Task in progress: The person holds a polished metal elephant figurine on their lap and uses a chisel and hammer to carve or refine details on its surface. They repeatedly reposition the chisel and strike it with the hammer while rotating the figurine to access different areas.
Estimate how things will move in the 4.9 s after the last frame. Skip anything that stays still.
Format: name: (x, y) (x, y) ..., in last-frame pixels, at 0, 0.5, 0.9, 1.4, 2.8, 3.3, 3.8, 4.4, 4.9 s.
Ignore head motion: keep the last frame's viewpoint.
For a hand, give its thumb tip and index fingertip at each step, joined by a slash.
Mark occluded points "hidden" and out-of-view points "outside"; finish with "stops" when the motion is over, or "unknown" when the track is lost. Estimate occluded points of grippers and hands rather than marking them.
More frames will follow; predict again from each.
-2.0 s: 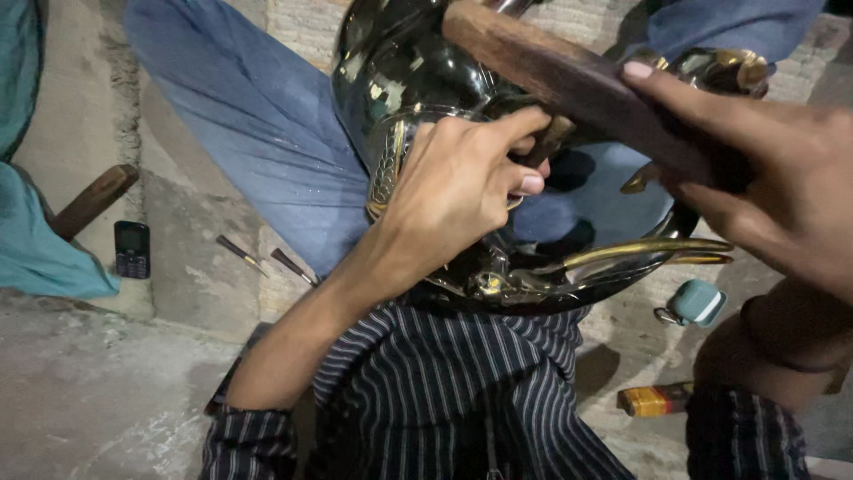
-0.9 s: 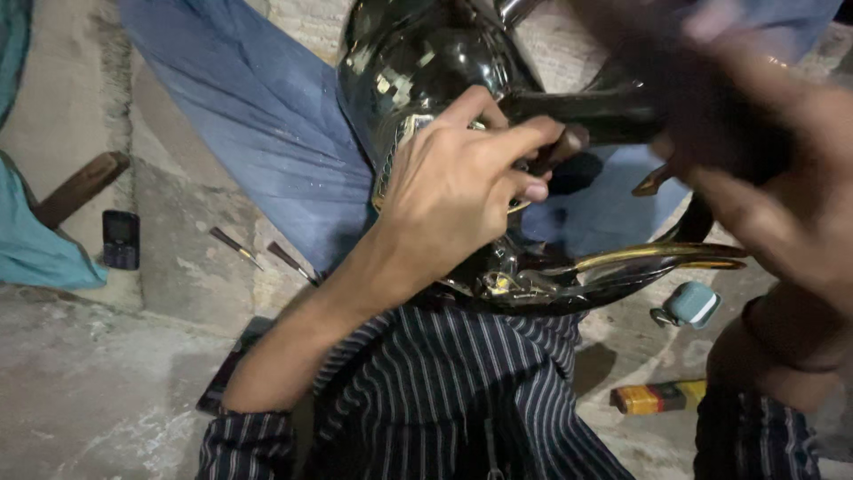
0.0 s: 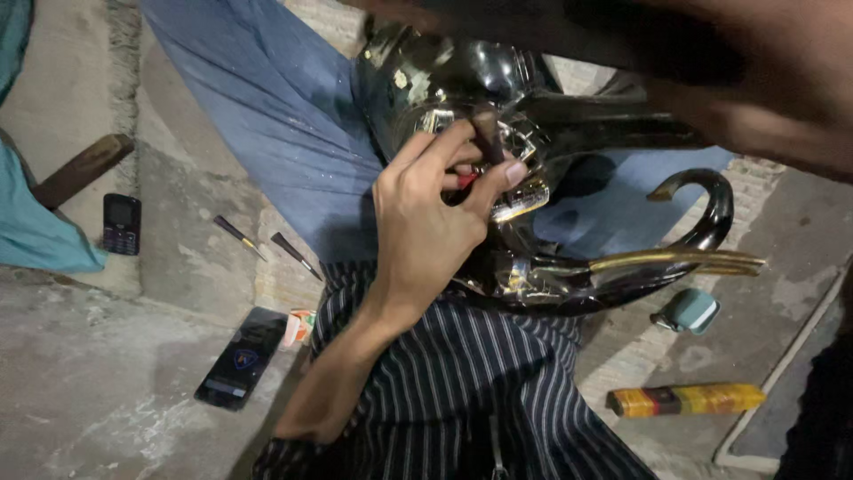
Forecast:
small engraving chisel: (488, 141) (522, 167) (560, 135) (562, 134) (565, 142) (554, 144) (562, 141) (567, 148) (516, 143)
flat wooden striking mallet: (560, 29) (637, 48) (740, 91) (756, 88) (652, 77) (663, 75) (732, 85) (687, 86) (541, 85)
left hand: (520, 163)/(488, 125) (534, 190)/(549, 143) (551, 167)/(569, 103) (554, 170)/(566, 128) (536, 169)/(559, 136) (546, 177)/(561, 134) (552, 163)/(573, 124) (540, 177)/(557, 130) (527, 167)/(511, 121)
right hand: (619, 93)/(572, 11) (657, 129)/outside (674, 156)/(747, 27) (676, 133)/(767, 32) (668, 131)/(682, 49) (656, 122)/(689, 27) (637, 150)/(731, 50) (651, 151)/(683, 14) (637, 148)/(579, 46)

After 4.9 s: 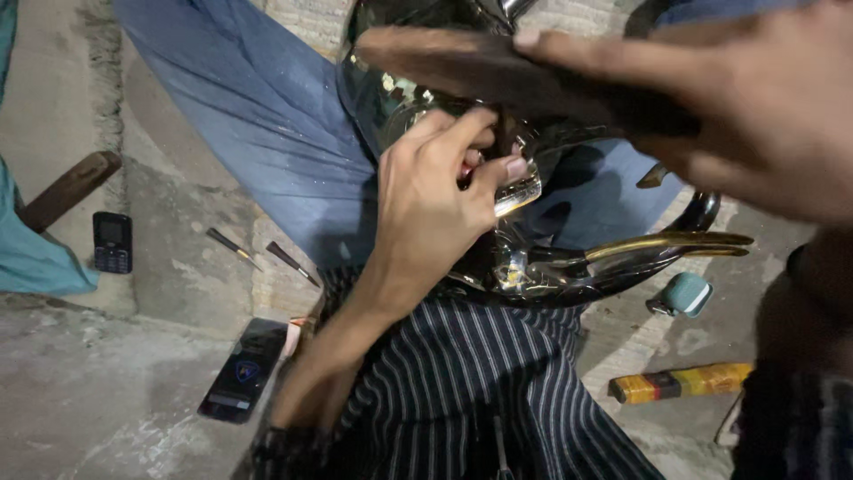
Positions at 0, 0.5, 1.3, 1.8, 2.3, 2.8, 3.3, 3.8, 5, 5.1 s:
small engraving chisel: (505, 139) (480, 145) (461, 155) (467, 163) (459, 155) (467, 169) (459, 168) (515, 137) (544, 135) (547, 134)
flat wooden striking mallet: (526, 80) (431, 39) (477, 17) (450, 129) (426, 42) (449, 124) (446, 120) (739, 39) (608, 74) (676, 62)
left hand: (518, 162)/(499, 118) (503, 164)/(474, 128) (492, 167)/(481, 150) (490, 171)/(463, 167) (489, 170)/(476, 152) (485, 171)/(466, 163) (487, 174)/(468, 166) (529, 172)/(540, 97) (533, 159)/(539, 136) (531, 159)/(543, 131)
right hand: (624, 137)/(561, 40) (523, 116)/outside (587, 68)/(554, 9) (548, 131)/(446, 80) (555, 82)/outside (556, 120)/(426, 73) (576, 89)/(458, 91) (637, 136)/outside (627, 161)/(626, 26) (638, 124)/outside

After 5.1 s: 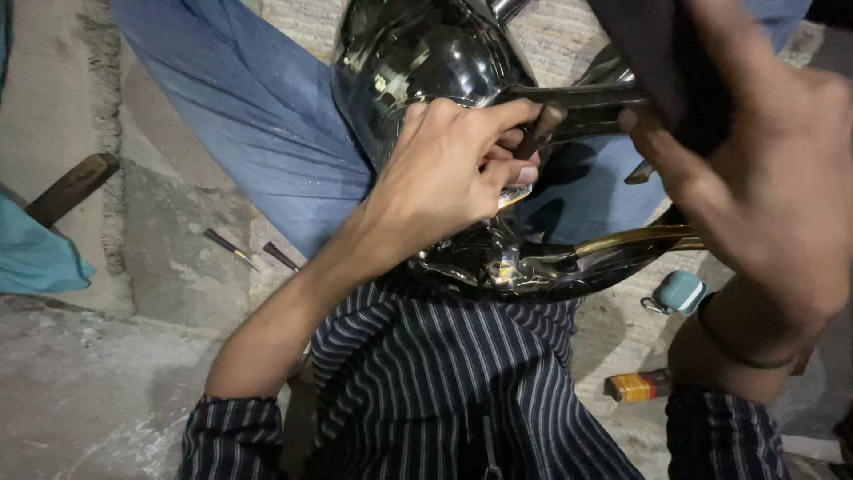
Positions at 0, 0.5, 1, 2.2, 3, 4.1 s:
small engraving chisel: (537, 135) (536, 133) (539, 139) (545, 146) (528, 151) (437, 168)
flat wooden striking mallet: (660, 64) (714, 61) (589, 86) (636, 76) (545, 90) (384, 82)
left hand: (521, 160)/(533, 131) (529, 164)/(532, 133) (526, 169)/(542, 118) (531, 174)/(554, 135) (526, 174)/(524, 126) (468, 176)/(459, 166)
right hand: (625, 125)/outside (652, 114)/(683, 14) (609, 155)/(592, 35) (604, 150)/(646, 21) (627, 171)/(603, 57) (554, 82)/(423, 61)

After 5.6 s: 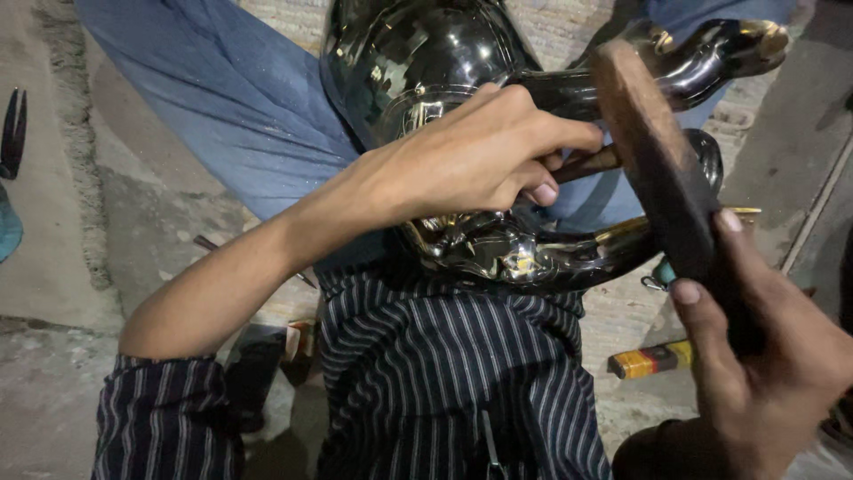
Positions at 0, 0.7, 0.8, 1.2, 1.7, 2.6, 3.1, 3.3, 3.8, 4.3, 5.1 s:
small engraving chisel: (581, 165) (582, 180) (583, 184) (535, 117) (546, 137) (546, 135) (556, 147) (561, 149) (568, 152) (569, 155) (546, 140)
flat wooden striking mallet: (673, 193) (661, 188) (729, 200) (808, 181) (781, 133) (739, 149) (768, 145) (785, 141) (740, 158) (783, 174) (793, 164)
left hand: (546, 182)/(600, 140) (548, 194)/(579, 172) (557, 200)/(614, 165) (530, 152)/(571, 87) (534, 162)/(551, 110) (532, 163)/(547, 107) (526, 171)/(566, 128) (529, 167)/(577, 121) (542, 173)/(578, 136) (539, 180)/(575, 132) (527, 156)/(573, 111)
right hand: (706, 289)/(741, 265) (686, 279)/(736, 219) (716, 278)/(785, 215) (760, 301)/(819, 264) (678, 211)/(757, 143) (663, 195)/(747, 72) (692, 246)/(741, 154) (687, 246)/(781, 179) (699, 241)/(768, 200) (686, 245)/(739, 194) (676, 280)/(771, 230)

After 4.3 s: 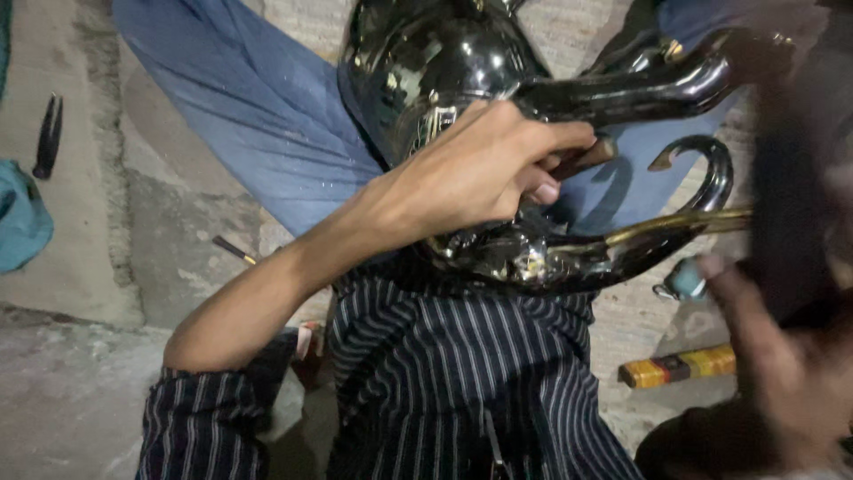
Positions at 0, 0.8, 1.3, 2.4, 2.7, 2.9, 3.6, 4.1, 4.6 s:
small engraving chisel: (578, 160) (554, 145) (541, 157) (550, 159) (533, 147) (506, 145) (471, 158) (455, 170) (341, 148)
flat wooden striking mallet: (793, 180) (805, 171) (843, 212) (817, 133) (771, 115) (585, 125) (502, 112) (444, 116) hidden
left hand: (548, 185)/(585, 137) (535, 160)/(581, 116) (505, 162)/(551, 136) (523, 169)/(551, 134) (520, 168)/(526, 125) (505, 155)/(500, 123) (489, 164)/(473, 162) (481, 178)/(472, 166) (380, 152)/(354, 136)
right hand: (695, 251)/(748, 198) (686, 286)/(783, 236) (776, 244)/(787, 227) (696, 179)/(763, 93) (678, 209)/(720, 119) (678, 210)/(653, 111) (579, 135)/(488, 70) (572, 113)/(465, 79) (781, 177)/outside

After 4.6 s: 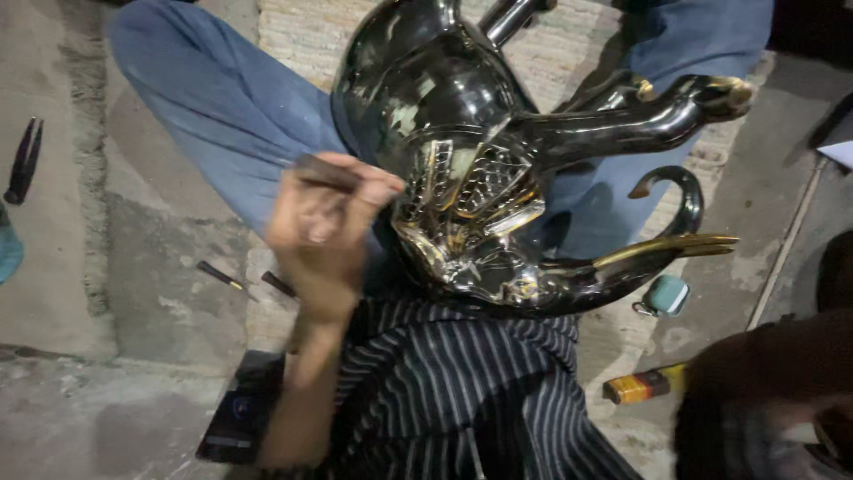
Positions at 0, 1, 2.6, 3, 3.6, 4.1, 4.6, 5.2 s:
polished metal elephant figurine: (460, 128) (460, 128) (460, 128) (454, 137) (441, 228) (445, 208) (442, 190) (458, 182)
small engraving chisel: (339, 176) (300, 128) hidden outside (207, 192) (188, 72) (185, 79) (543, 21)
left hand: (376, 179)/(351, 164) (326, 132)/(303, 114) unknown
right hand: (747, 205)/outside (658, 200)/(700, 184) (651, 283)/(605, 233) (708, 229)/(647, 196) (715, 164)/(677, 70) (685, 73)/(627, 78) (718, 83)/(743, 47) (644, 181)/(664, 172)

